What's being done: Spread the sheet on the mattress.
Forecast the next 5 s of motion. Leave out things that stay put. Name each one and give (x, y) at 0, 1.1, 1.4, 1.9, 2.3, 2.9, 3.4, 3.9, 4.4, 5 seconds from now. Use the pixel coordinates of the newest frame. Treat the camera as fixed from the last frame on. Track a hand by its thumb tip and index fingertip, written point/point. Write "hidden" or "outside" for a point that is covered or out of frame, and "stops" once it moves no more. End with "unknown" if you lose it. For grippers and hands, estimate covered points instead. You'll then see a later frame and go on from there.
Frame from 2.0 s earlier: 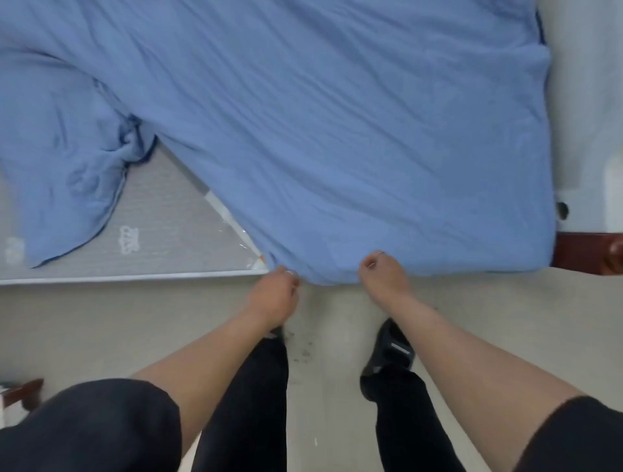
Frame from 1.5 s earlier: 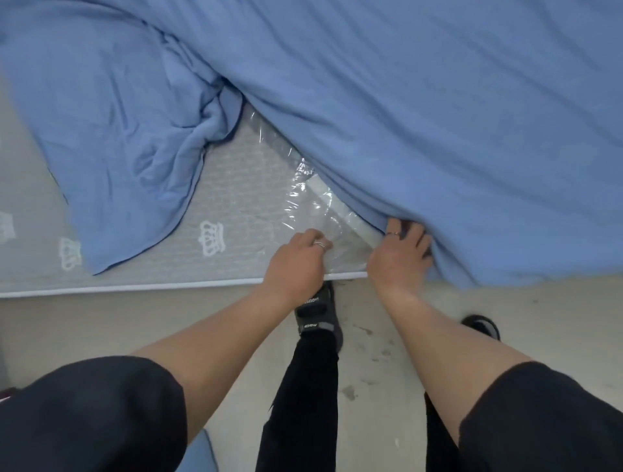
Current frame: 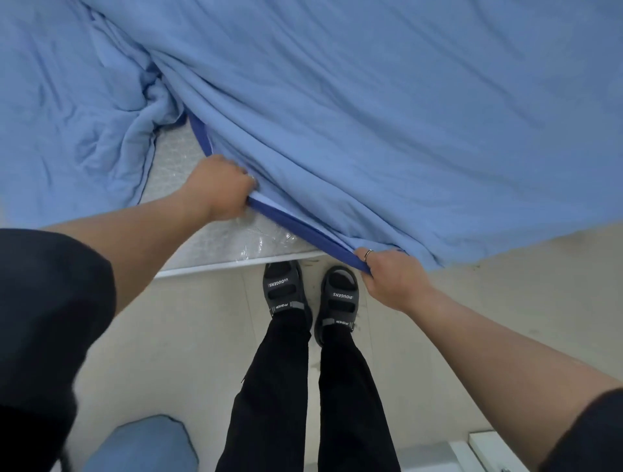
light blue bed sheet: (350, 107) (269, 120) (216, 92) (110, 122) (49, 114) (83, 120) (49, 132) (58, 148) (78, 172) (65, 156)
left hand: (237, 198)/(240, 191) (221, 308)/(224, 302) (113, 269)/(120, 259) (38, 256)/(45, 236) outside outside/(0, 252) outside (24, 277)/(34, 272) outside (30, 309)/(16, 288)
right hand: (364, 268)/(359, 260) (353, 283)/(358, 281) (275, 259)/(279, 264) (133, 253)/(146, 231) (136, 251)/(142, 248) (139, 250)/(144, 241) (131, 265)/(128, 262) (110, 298)/(122, 291) (132, 338)/(139, 331) (157, 278)/(165, 254)

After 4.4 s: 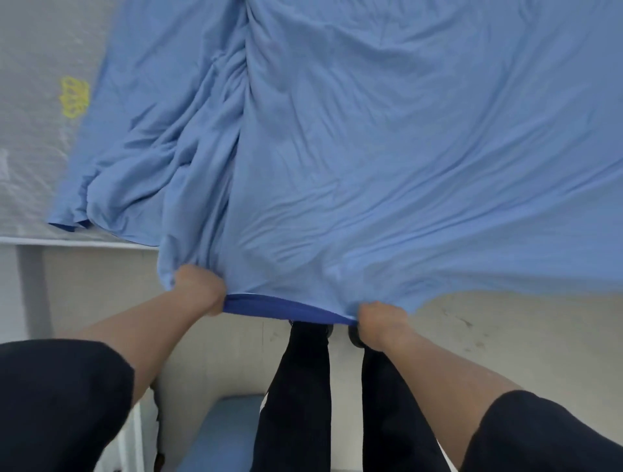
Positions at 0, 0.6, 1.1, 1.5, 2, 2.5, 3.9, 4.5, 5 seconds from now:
light blue bed sheet: (350, 146) (354, 128) (359, 114) (355, 40) (253, 28) outside outside (102, 7) outside
left hand: (210, 298)/(209, 297) (265, 273)/(259, 249) (222, 271)/(229, 269) (139, 206)/(154, 203) (100, 165)/(85, 172) outside outside outside outside
right hand: (368, 322)/(361, 315) (406, 267)/(410, 244) (417, 268)/(419, 238) (338, 214)/(348, 217) (162, 139)/(179, 138) (86, 95)/(105, 70) (72, 20)/outside outside outside

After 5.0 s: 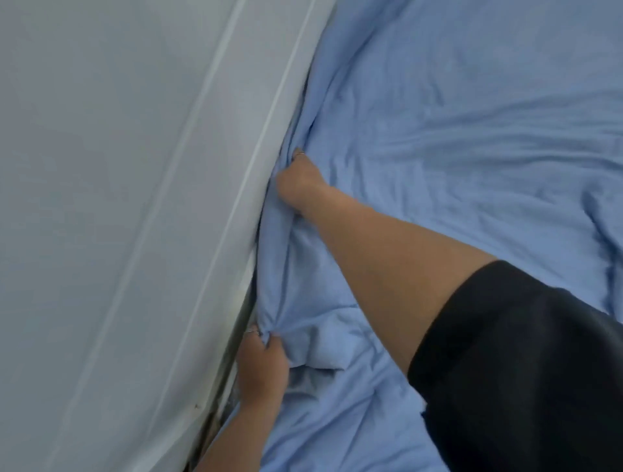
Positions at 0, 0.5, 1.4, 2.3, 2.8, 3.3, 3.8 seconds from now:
light blue bed sheet: (448, 185) (453, 251) (558, 388) outside outside outside outside
left hand: (272, 335)/(276, 338) (296, 378)/(276, 341) outside outside outside outside outside
right hand: (293, 175)/(293, 156) (382, 283)/(377, 268) outside outside outside outside unknown

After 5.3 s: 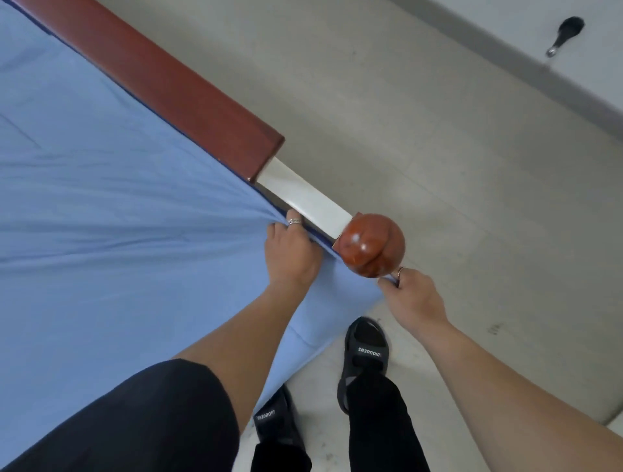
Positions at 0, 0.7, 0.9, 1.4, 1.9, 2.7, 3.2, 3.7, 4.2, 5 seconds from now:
light blue bed sheet: (136, 234) (117, 278) (120, 303) (121, 316) (121, 326) (45, 385) (45, 385) (45, 385) outside outside
left hand: (300, 248)/(299, 229) (239, 341)/(220, 326) (215, 367)/(215, 376) (225, 364)/(220, 376) (212, 390)/(209, 403) outside outside outside outside outside
right hand: (385, 279)/(396, 297) (295, 272)/(306, 247) (264, 231)/(285, 209) (273, 202)/(292, 191) (201, 289)/(201, 245) outside outside outside outside outside

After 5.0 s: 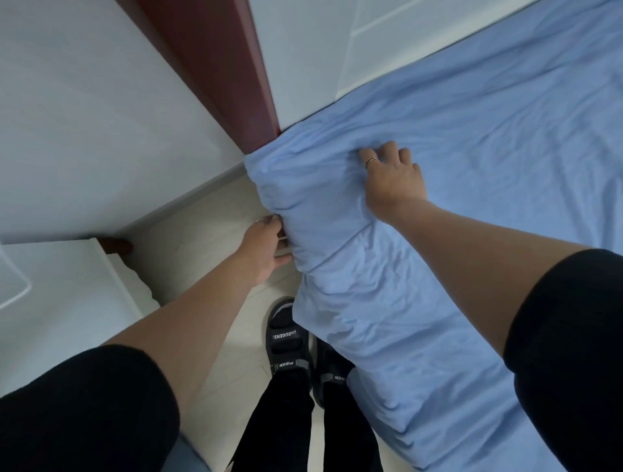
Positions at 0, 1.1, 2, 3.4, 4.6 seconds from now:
light blue bed sheet: (458, 224) (466, 236) (523, 297) (548, 222) (591, 194)
left hand: (282, 218)/(292, 221) (296, 215)/(277, 184) (275, 284)/(272, 280) (353, 162)/(357, 143) (506, 120)/(494, 118)
right hand: (378, 183)/(366, 150) (387, 152)/(370, 144) (496, 200)/(499, 195) (492, 112)/(484, 93) (615, 76)/(598, 72)

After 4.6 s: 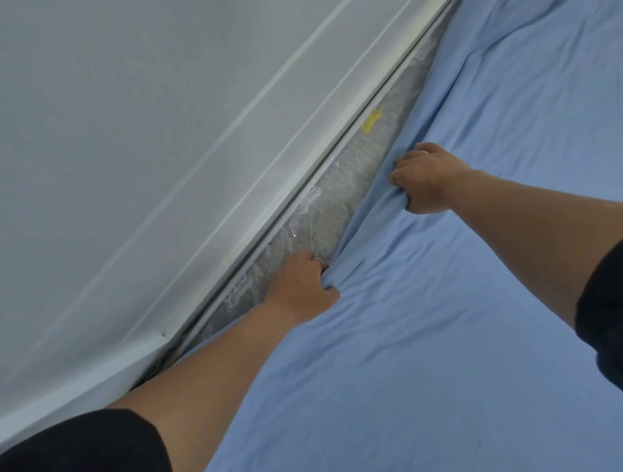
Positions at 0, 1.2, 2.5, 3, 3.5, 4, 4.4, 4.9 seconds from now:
light blue bed sheet: (448, 302) (481, 262) (555, 129) (579, 102) (566, 134) (554, 136) (551, 114) (506, 118)
left hand: (333, 285)/(323, 285) (401, 191)/(397, 157) (406, 153)/(394, 127) (485, 116)/(475, 112) (482, 138)/(466, 118) (453, 158)/(448, 153) (413, 67)/(409, 68) (394, 103)/(387, 104)
right hand: (410, 197)/(399, 190) (482, 153)/(498, 125) (487, 122)/(506, 97) (496, 108)/(510, 92) (542, 60)/(529, 56) (524, 76)/(500, 82) outside (466, 43)/(455, 36)

